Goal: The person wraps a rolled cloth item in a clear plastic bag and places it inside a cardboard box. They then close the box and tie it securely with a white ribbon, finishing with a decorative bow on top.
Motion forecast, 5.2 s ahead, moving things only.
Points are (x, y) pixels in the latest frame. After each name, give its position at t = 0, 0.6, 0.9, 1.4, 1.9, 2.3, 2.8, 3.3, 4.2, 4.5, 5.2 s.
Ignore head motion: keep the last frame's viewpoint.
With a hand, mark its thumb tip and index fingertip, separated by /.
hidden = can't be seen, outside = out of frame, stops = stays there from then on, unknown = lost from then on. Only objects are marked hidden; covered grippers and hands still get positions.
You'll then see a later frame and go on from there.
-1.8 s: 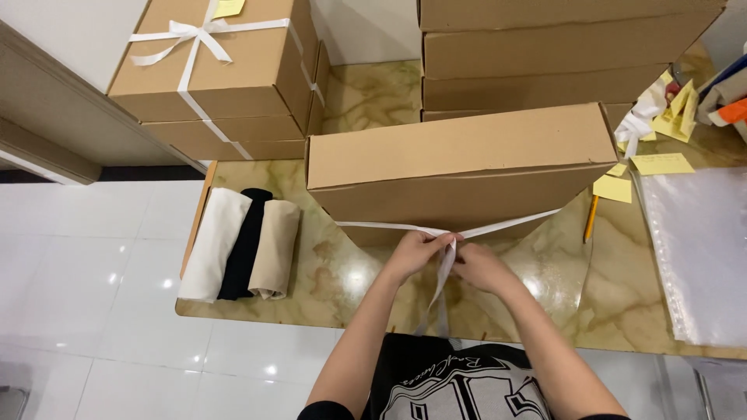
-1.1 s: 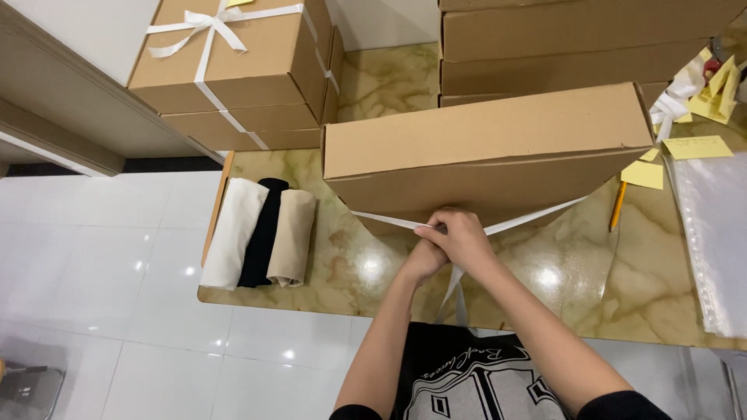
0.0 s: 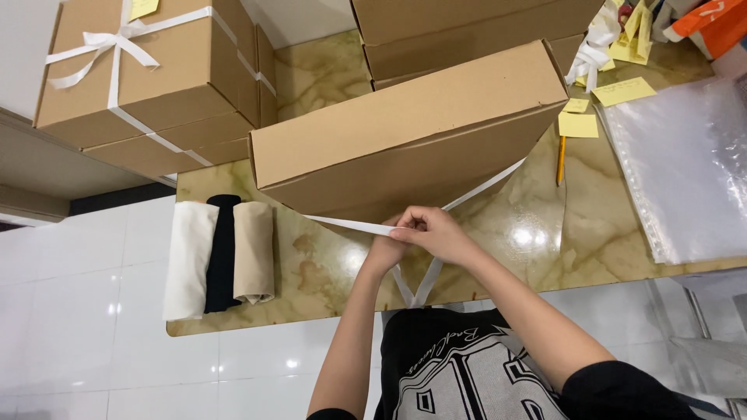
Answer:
white ribbon: (399, 232) (405, 216) (402, 217) (401, 216) (405, 212) (402, 211) (403, 211) (407, 205) (406, 189) stops
left hand: (418, 238)/(424, 221) (398, 218)/(406, 223) (393, 230)/(407, 230) (332, 193)/(361, 174) unknown
right hand: (392, 235)/(395, 232) (407, 215)/(424, 215) (406, 209)/(415, 213) (415, 213)/(425, 219) (413, 215)/(422, 222) (412, 210)/(418, 217) (415, 211)/(416, 206) (417, 212)/(420, 210) (408, 208)/(409, 211) (404, 202)/(400, 208) (399, 204)/(397, 216)

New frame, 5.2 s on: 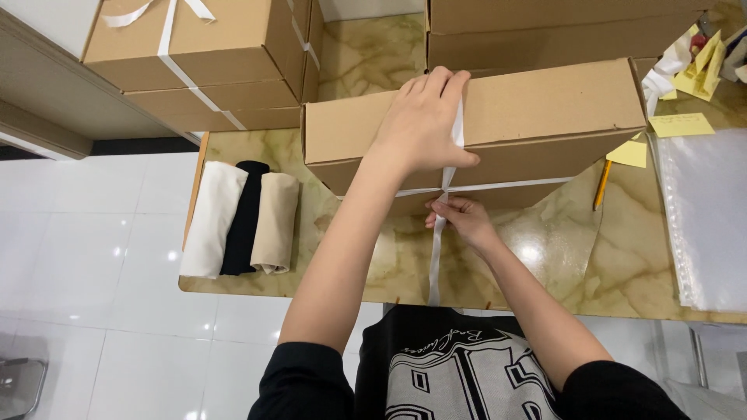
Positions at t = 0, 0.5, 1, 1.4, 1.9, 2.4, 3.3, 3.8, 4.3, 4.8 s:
brown cardboard box: (469, 142) (482, 134) (488, 145) (506, 230) (463, 259) (457, 219) (459, 192) stops
white ribbon: (446, 189) (460, 177) (434, 186) (415, 237) (453, 191) (451, 189) (468, 193) (477, 187) (468, 187) (465, 189)
left hand: (471, 163)/(465, 75) (481, 127)/(465, 42) (430, 138)/(432, 46) (417, 259)/(462, 123) (428, 292)/(445, 219) (436, 281)/(463, 254) (471, 246)/(471, 222) (465, 228)/(468, 196) (461, 221)/(449, 188) (350, 194)/(359, 204)
right hand: (434, 203)/(429, 215) (449, 229)/(444, 232) (510, 200)/(511, 191) (536, 136)/(535, 131) (522, 89)/(521, 88) (474, 115)/(472, 116) (475, 235)/(469, 230) (481, 280)/(474, 272) (560, 180)/(580, 173) (577, 185)/(574, 209)

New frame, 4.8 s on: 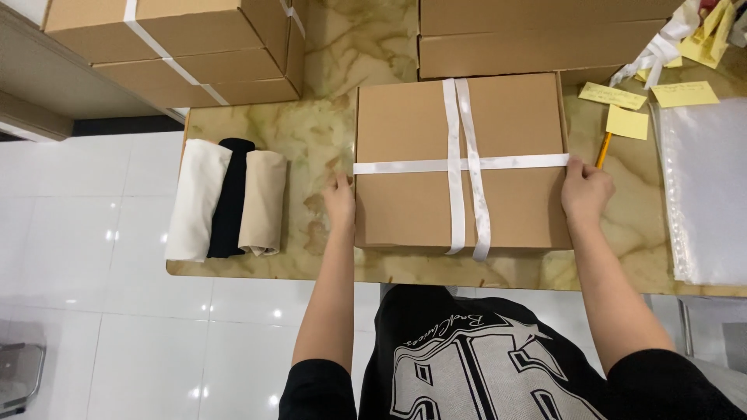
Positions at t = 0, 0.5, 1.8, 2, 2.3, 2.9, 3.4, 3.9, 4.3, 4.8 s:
white ribbon: (462, 165) (461, 168) (450, 174) stops
left hand: (342, 172)/(352, 182) (359, 176)/(354, 183) (448, 201)/(436, 189) (449, 196)/(440, 195) (441, 187)/(435, 194) (440, 187)/(434, 191) (438, 184)/(433, 189) stops
right hand: (578, 158)/(574, 184) (571, 166)/(564, 169) (442, 101)/(439, 90) (443, 101)/(437, 85) (443, 91)/(441, 77) (434, 94)/(430, 93) (429, 96)/(438, 95) (426, 80)/(425, 83) (405, 34)/(402, 27) (452, 111)/(450, 88)

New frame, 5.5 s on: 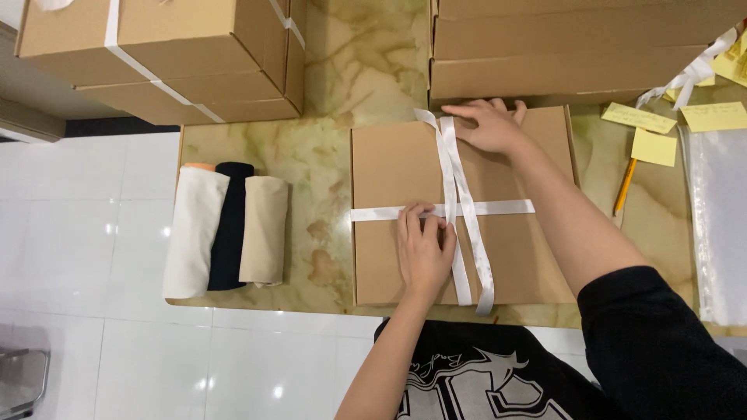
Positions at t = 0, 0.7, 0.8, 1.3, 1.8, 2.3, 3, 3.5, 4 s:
white ribbon: (459, 208) (457, 211) (457, 210) (467, 205) (454, 206) (461, 205) (474, 220) (468, 220) (466, 210)
left hand: (448, 226)/(439, 231) (454, 228)/(446, 230) (453, 229)/(445, 231) (471, 203)/(449, 189) (434, 112)/(424, 107) (434, 103)/(432, 99) (490, 218)/(487, 213) (479, 192)/(479, 168) (475, 188)/(472, 182)
right hand: (453, 130)/(445, 107) (462, 119)/(448, 114) (462, 118)/(449, 112) (498, 133)/(481, 137) (501, 192)/(505, 176) (494, 245)/(484, 236) (489, 245)/(492, 235) (486, 243)/(477, 232) (480, 175)/(477, 173)

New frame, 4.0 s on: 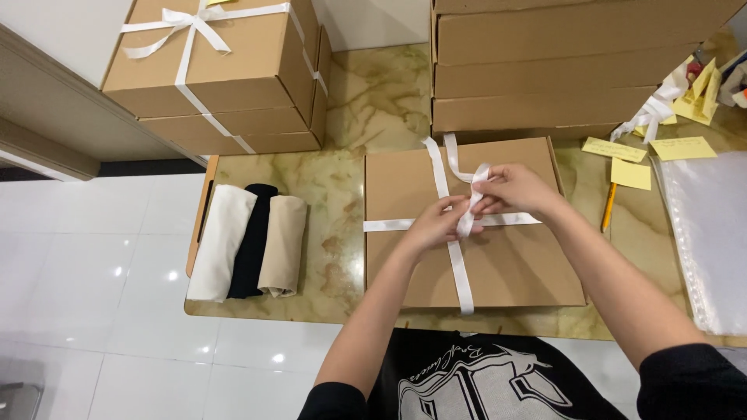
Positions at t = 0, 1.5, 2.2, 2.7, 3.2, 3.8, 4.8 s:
left hand: (469, 198)/(468, 197) (456, 234)/(455, 236) (464, 254)/(462, 238) (467, 237)/(468, 238) (460, 257)/(444, 233) (457, 241)/(448, 245) (449, 246)/(421, 216)
right hand: (474, 190)/(472, 191) (477, 222)/(473, 206) (469, 244)/(471, 239) (470, 267)/(466, 261) (478, 308)/(472, 304) (478, 237)/(470, 218) (483, 289)/(473, 281)

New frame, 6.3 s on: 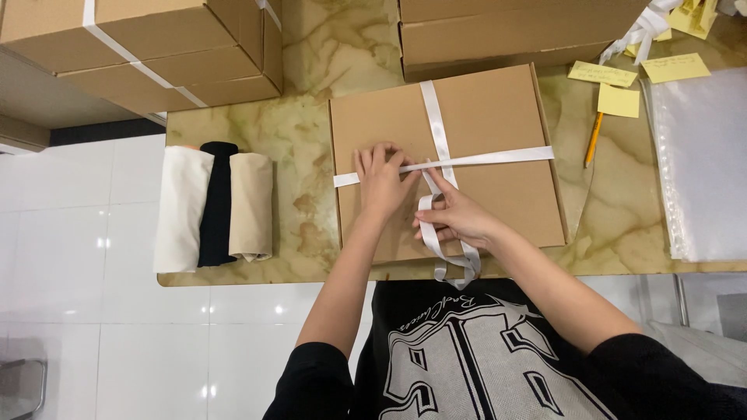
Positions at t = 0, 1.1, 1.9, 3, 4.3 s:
left hand: (419, 175)/(409, 167) (419, 89)/(420, 87) (447, 183)/(437, 171) (422, 173)/(418, 171) (416, 187)/(434, 177)
right hand: (417, 217)/(429, 168) (444, 157)/(445, 145) (427, 74)/(426, 81) (498, 70)/(495, 74) (451, 195)/(469, 179)

